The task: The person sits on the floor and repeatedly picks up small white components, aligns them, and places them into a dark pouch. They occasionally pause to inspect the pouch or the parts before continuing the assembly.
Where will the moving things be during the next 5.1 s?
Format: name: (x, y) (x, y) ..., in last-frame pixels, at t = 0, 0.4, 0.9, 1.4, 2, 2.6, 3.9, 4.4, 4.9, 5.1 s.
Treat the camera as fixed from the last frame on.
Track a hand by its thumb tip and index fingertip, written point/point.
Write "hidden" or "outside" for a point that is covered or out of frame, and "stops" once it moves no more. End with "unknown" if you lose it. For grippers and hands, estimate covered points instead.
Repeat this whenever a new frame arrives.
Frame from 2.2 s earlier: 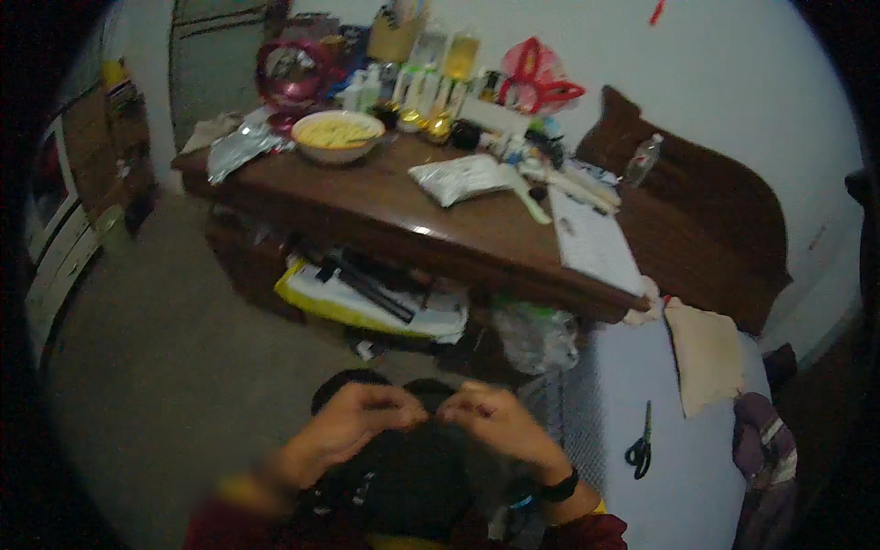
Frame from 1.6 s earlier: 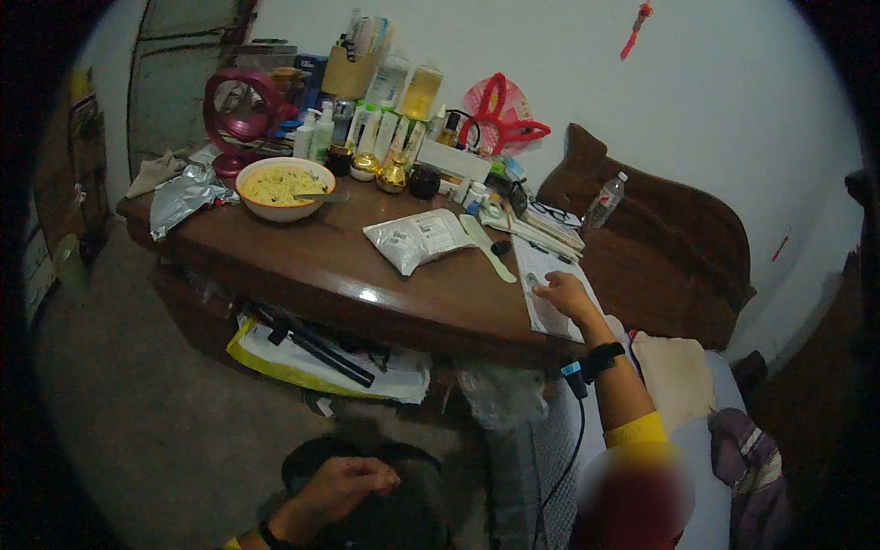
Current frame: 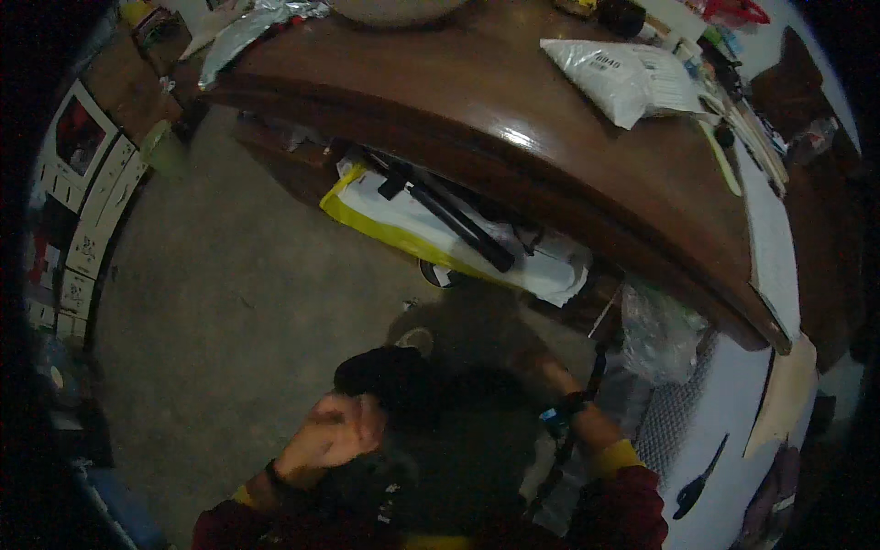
small clear plastic bag: (410, 302) (410, 302) hidden hidden outside outside outside outside outside outside
thin cord with small white beads: (389, 500) (371, 488) (379, 475) (387, 461) (393, 490) (399, 515) stops
left hand: (347, 421)/(353, 431) (281, 438)/(285, 445) (271, 422)/(277, 432) (343, 380)/(349, 378) (450, 502)/(462, 497) (409, 496)/(419, 491) (420, 479)/(427, 474) (418, 484)/(429, 477) (431, 507)/(436, 498) (433, 500)/(436, 490)
right hand: (517, 362)/(513, 356) (444, 337)/(437, 326) (402, 312)/(394, 304) (482, 341)/(479, 337) (540, 501)/(542, 478) (457, 502)/(458, 489) (432, 485)/(466, 462) (449, 484)/(454, 477) (455, 504)/(455, 499) (472, 493)/(476, 489)

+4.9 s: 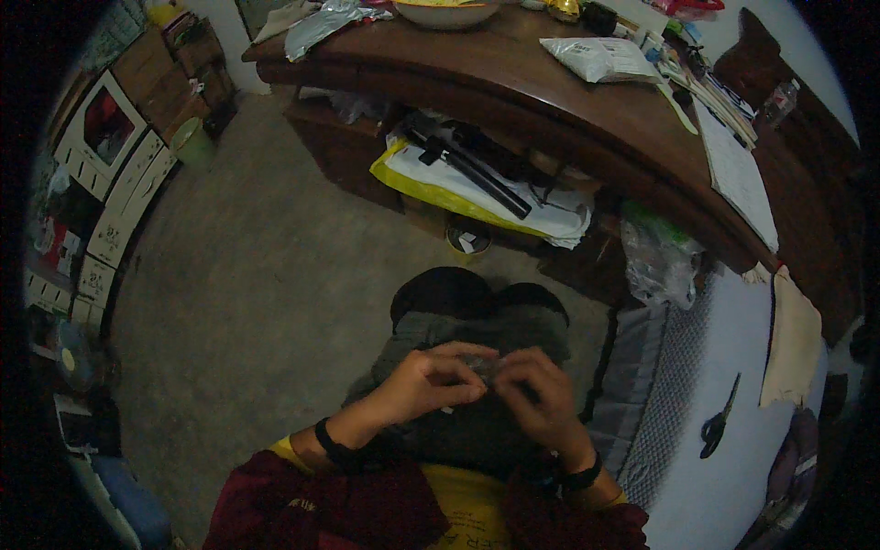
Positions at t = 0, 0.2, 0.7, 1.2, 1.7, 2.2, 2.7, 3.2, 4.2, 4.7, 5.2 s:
small clear plastic bag: (483, 366) (490, 365) (490, 361) (481, 368) (481, 364) (485, 367) (519, 358) (513, 351) (725, 167) stops
left hand: (478, 395)/(482, 388) (479, 390)/(481, 383) (477, 389)/(481, 380) (475, 395)/(479, 385) (471, 395)/(476, 386) (468, 393)/(474, 388) (470, 391)/(476, 388) (485, 381)/(491, 374) (479, 349)/(489, 343) (488, 374)/(496, 368) (475, 354)/(483, 353)
right hand: (501, 387)/(502, 378) (516, 371)/(519, 365) (526, 363)/(525, 357) (514, 372)/(513, 361) (518, 368)/(522, 364) (539, 364)/(548, 358) (561, 342)/(559, 348) (552, 334)/(547, 336) (756, 156)/(750, 161) (530, 348)/(537, 335) (545, 344)/(545, 323)

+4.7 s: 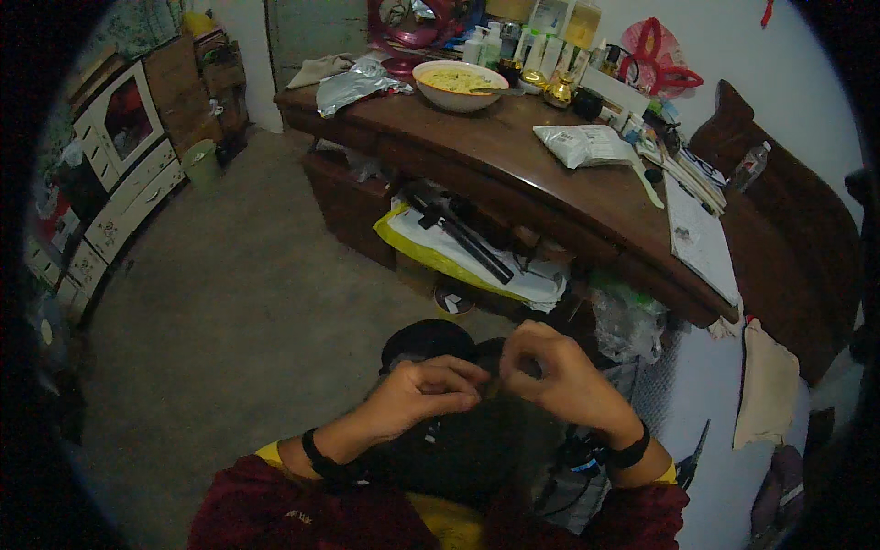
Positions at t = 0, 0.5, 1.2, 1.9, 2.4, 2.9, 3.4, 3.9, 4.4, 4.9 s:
left hand: (471, 401)/(478, 398) (460, 385)/(467, 385) (453, 381)/(462, 371) (436, 381)/(452, 378) (431, 385)/(446, 376) stops
right hand: (507, 379)/(513, 370) (519, 377)/(520, 362) (471, 390)/(476, 382) (491, 388)/(493, 380) (487, 393)/(488, 387) (477, 391)/(483, 392) (479, 391)/(485, 392) (473, 394)/(483, 393) stops

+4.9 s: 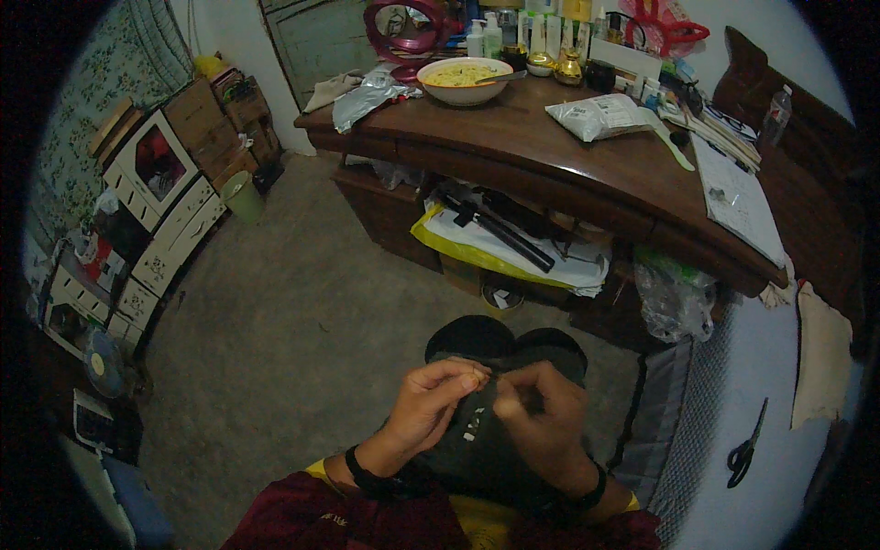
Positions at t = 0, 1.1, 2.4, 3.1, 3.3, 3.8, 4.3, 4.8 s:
left hand: (466, 382)/(478, 372) (469, 383)/(476, 373) (462, 371)/(471, 360) (452, 368)/(455, 335) (444, 359)/(451, 341) (434, 347)/(441, 333) (441, 352)/(447, 340) (483, 381)/(494, 374)
right hand: (501, 389)/(509, 385) (497, 388)/(507, 386) (512, 388)/(517, 384) (504, 386)/(508, 383) (500, 387)/(505, 384) (471, 370)/(474, 372) (494, 370)/(498, 369) (542, 389)/(543, 393)

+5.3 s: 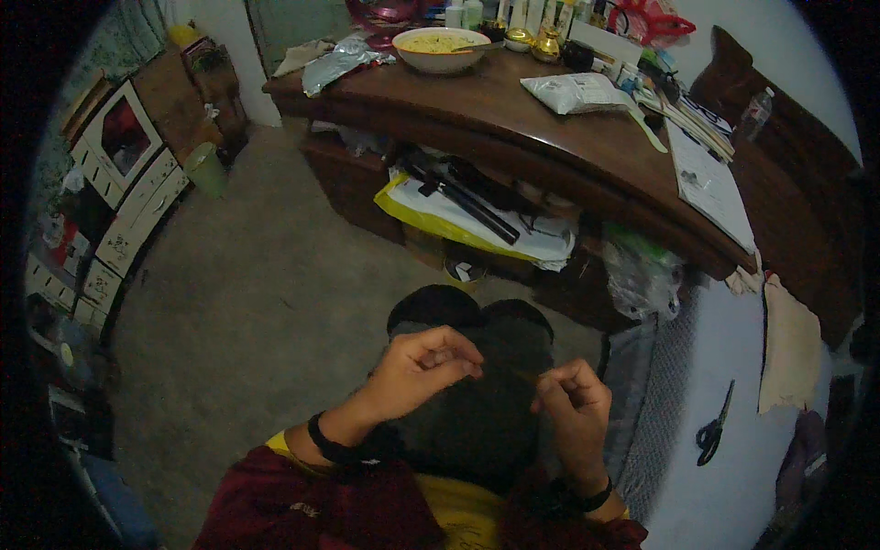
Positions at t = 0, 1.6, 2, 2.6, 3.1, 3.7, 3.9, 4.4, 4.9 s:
thin cord with small white beads: (470, 378) (513, 386) (511, 382) (499, 373) (434, 385) (422, 384) (426, 385) (435, 385) (421, 378)
left hand: (465, 367)/(474, 360) (501, 394)/(501, 387) (497, 388)/(499, 381) (484, 378)/(487, 369) (458, 363)/(470, 358) (424, 365)/(433, 364) (423, 365)/(434, 360) (421, 362)/(436, 359) (430, 359)/(434, 348)
right hand: (544, 382)/(544, 385) (538, 396)/(544, 400) (527, 398)/(535, 402) (552, 393)/(555, 401) (547, 381)/(556, 384) (467, 365)/(474, 366) (471, 357)/(481, 356) (482, 356)/(488, 359) (471, 377)/(481, 373)

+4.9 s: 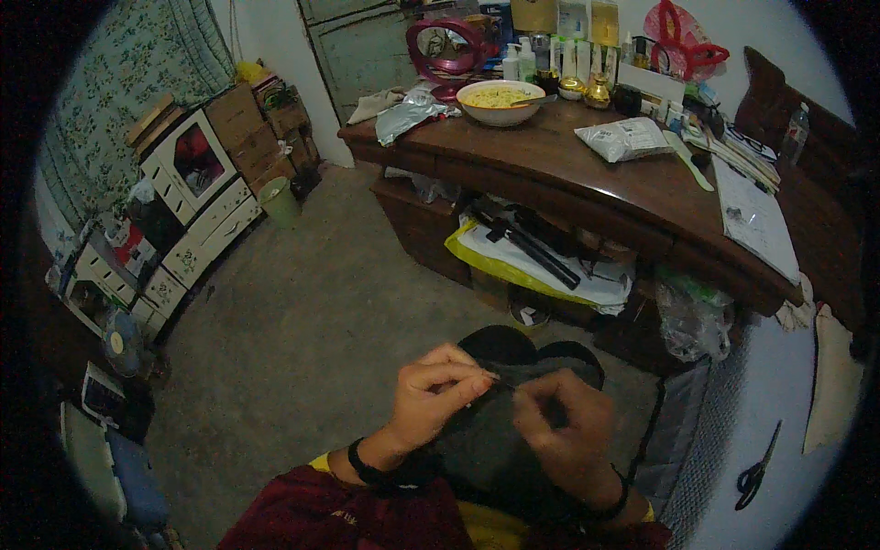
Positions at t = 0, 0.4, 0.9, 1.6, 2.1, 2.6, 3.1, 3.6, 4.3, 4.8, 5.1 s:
thin cord with small white beads: (474, 399) (475, 403) (475, 404) (476, 389) (496, 418) (477, 399) (469, 407) stops
left hand: (485, 384)/(489, 375) (487, 387)/(491, 378) (488, 387)/(492, 378) (462, 366)/(471, 364) (494, 408)/(506, 410) (449, 383)/(458, 387) (468, 390)/(482, 391) (471, 390)/(481, 387) (472, 390)/(481, 385) (475, 388)/(479, 380) (475, 384)/(478, 376)
right hand: (518, 399)/(528, 397) (516, 394)/(527, 395) (516, 397)/(528, 395) (529, 398)/(537, 394) (588, 375)/(597, 372) (597, 385)/(603, 382) (507, 403)/(514, 404) (508, 398)/(516, 402) (504, 399)/(513, 398) (507, 393)/(514, 396) (506, 389)/(511, 394)

